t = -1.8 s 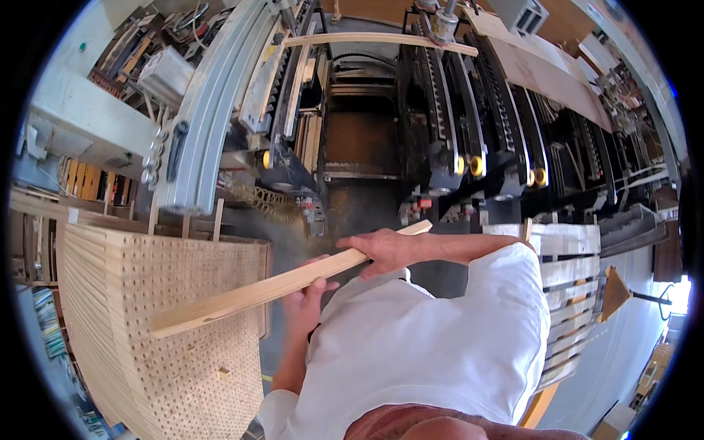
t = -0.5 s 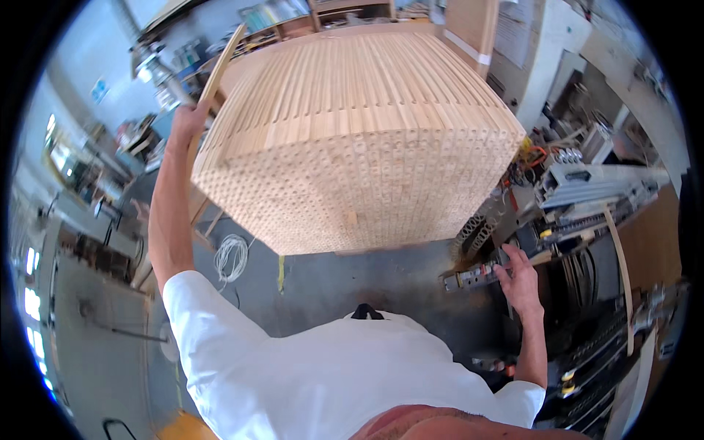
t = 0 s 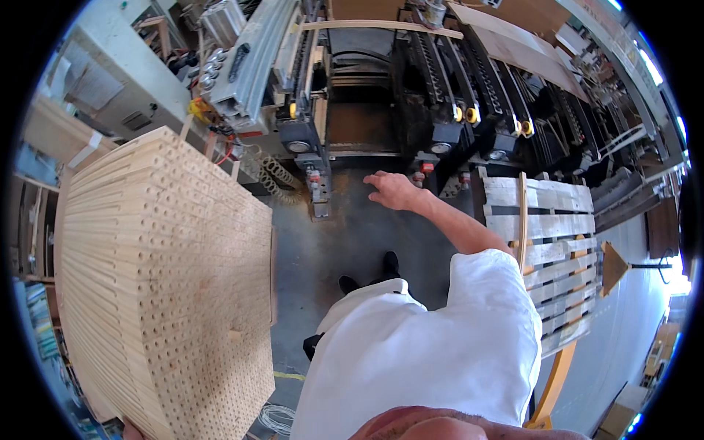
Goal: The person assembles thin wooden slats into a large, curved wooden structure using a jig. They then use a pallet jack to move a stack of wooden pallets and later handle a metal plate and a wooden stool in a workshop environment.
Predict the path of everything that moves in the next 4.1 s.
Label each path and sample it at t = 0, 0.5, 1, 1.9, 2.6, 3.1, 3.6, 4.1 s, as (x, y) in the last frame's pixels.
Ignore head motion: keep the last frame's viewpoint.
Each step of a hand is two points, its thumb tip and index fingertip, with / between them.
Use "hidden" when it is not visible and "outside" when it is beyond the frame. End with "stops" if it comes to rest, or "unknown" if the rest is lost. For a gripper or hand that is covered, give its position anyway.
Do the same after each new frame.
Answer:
grooved wooden slat: (383, 24) (383, 24) (383, 24) (373, 41) (369, 131) (346, 163) (349, 181) (341, 208)
grooved wooden slat: (523, 223) (523, 223) (517, 233) (450, 55) (372, 25) stops
right hand: (375, 198)/(369, 180) (499, 210)/(511, 199) (510, 244)/(516, 243) (472, 77)/(469, 65) (367, 32)/(365, 27) (365, 31)/(361, 28) (366, 30)/(363, 28) (364, 30)/(364, 20)

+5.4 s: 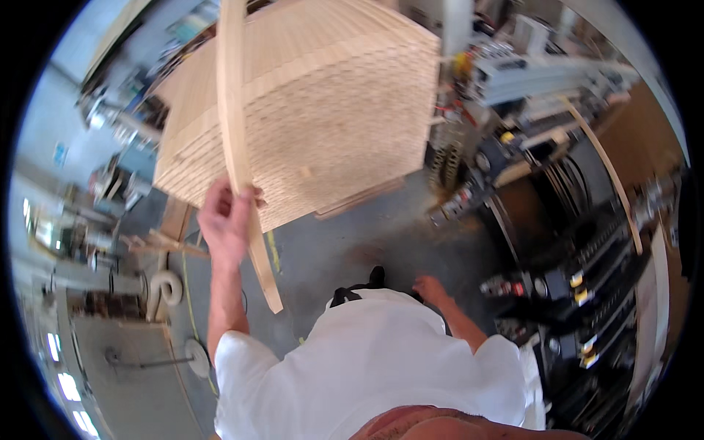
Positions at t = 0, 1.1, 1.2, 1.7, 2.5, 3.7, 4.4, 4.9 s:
grooved wooden slat: (236, 165) (189, 110) (187, 109) (165, 117) hidden hidden hidden hidden
grooved wooden slat: (612, 170) (612, 170) (612, 170) (612, 170) (612, 170) (609, 178) (590, 236) (505, 198)
left hand: (248, 188)/(243, 175) (190, 96)/(186, 107) (190, 88)/(186, 100) (182, 145)/(180, 126) (220, 146)/(201, 131) (592, 156)/(599, 152) (567, 207)/(580, 207) (486, 232)/(489, 229)
right hand: (415, 289)/(417, 282) (410, 301)/(408, 305) (411, 305)/(411, 305) (420, 303)/(420, 303) (443, 327)/(443, 330) (436, 315)/(431, 319) (462, 323)/(458, 328) (453, 318)/(453, 322)

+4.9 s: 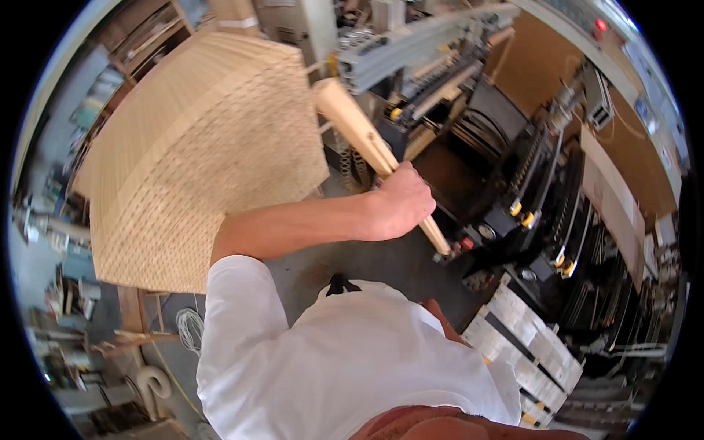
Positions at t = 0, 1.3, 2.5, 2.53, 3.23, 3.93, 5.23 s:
grooved wooden slat: (394, 176) (91, 218) hidden hidden hidden hidden hidden
left hand: (394, 215)/(396, 211) (96, 195)/(95, 201) (107, 254)/(92, 247) (110, 253)/(94, 247) (282, 408)/(287, 407) outside unknown
right hand: (414, 304)/(416, 308) (340, 306)/(344, 303) (337, 285)/(339, 284) (338, 285)/(339, 284) (244, 291)/(246, 290) (204, 394)/(205, 392) unknown

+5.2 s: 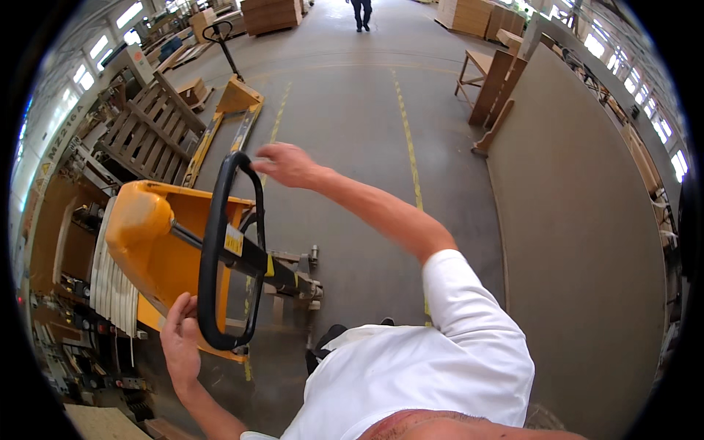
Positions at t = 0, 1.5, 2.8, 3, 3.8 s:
yellow high-lift pallet jack: (181, 247) (208, 237) (209, 234) (203, 234) (222, 167)
pale slatted wooden pallet: (116, 280) hidden (151, 232) (148, 233) (158, 173)
left hand: (195, 314)/(193, 293) (191, 328)/(181, 329) (203, 338)/(197, 331) (202, 339)/(195, 331) (262, 354)/(252, 344)
right hand: (262, 166)/(266, 157) (239, 240)/(241, 230) (252, 238)/(247, 234) (253, 237)/(245, 235) (298, 219)/(285, 219)

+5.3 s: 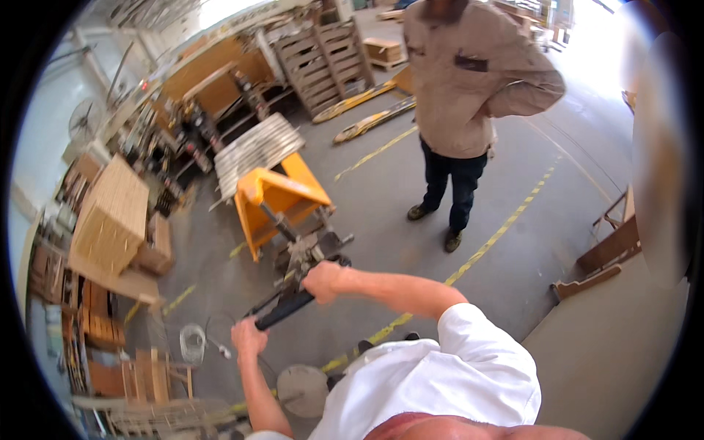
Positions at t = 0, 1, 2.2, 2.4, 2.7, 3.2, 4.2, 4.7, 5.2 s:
yellow high-lift pallet jack: (275, 198) (295, 200) (291, 216) (292, 221) (298, 220) (295, 209) (242, 170) (215, 160) (227, 125)
pale slatted wooden pallet: (256, 152) (279, 148) (268, 167) (272, 171) (277, 167) (277, 154) (220, 129) (192, 127) (208, 103)
left hand: (268, 327)/(259, 322) (275, 335)/(271, 328) (333, 366)/(324, 360) (327, 361)/(318, 356) (333, 355)/(324, 350) (366, 356)/(354, 352) (279, 251)/(271, 214) (216, 188)/(211, 178) (188, 179)/(188, 174)
right hand: (324, 294)/(324, 288) (339, 300)/(337, 295) (378, 332)/(377, 328) (372, 327)/(371, 322) (380, 319)/(377, 315) (409, 307)/(405, 301) (331, 138)/(329, 126) (281, 92)/(280, 83) (287, 88)/(295, 84)

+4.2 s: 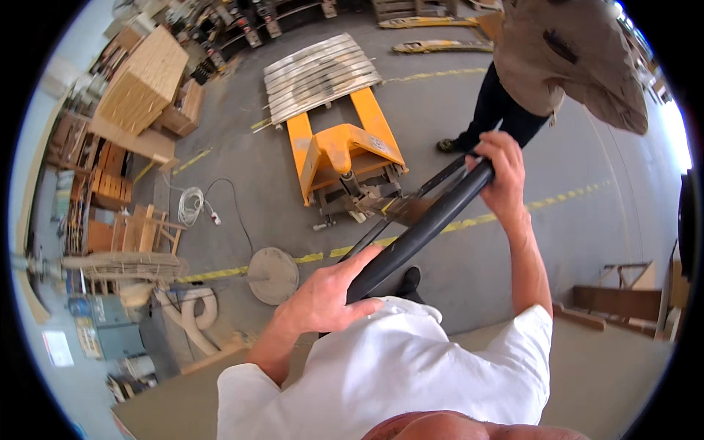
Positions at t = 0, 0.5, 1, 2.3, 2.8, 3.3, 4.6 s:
yellow high-lift pallet jack: (344, 156) (294, 109) (322, 57) (339, 47) (400, 25) (421, 7) (453, 19)
pale slatted wooden pallet: (319, 75) (260, 44) (292, 12) (282, 7) outside outside (383, 7)
left hand: (381, 303)/(379, 247) (293, 161)/(285, 141) (248, 137)/(246, 121) (341, 11)/(342, 2) outside outside outside
right hand: (476, 156)/(485, 147) (421, 41)/(425, 30) (427, 37)/(440, 36) (447, 67)/(465, 58) (511, 13)/(519, 10) outside outside/(513, 1)

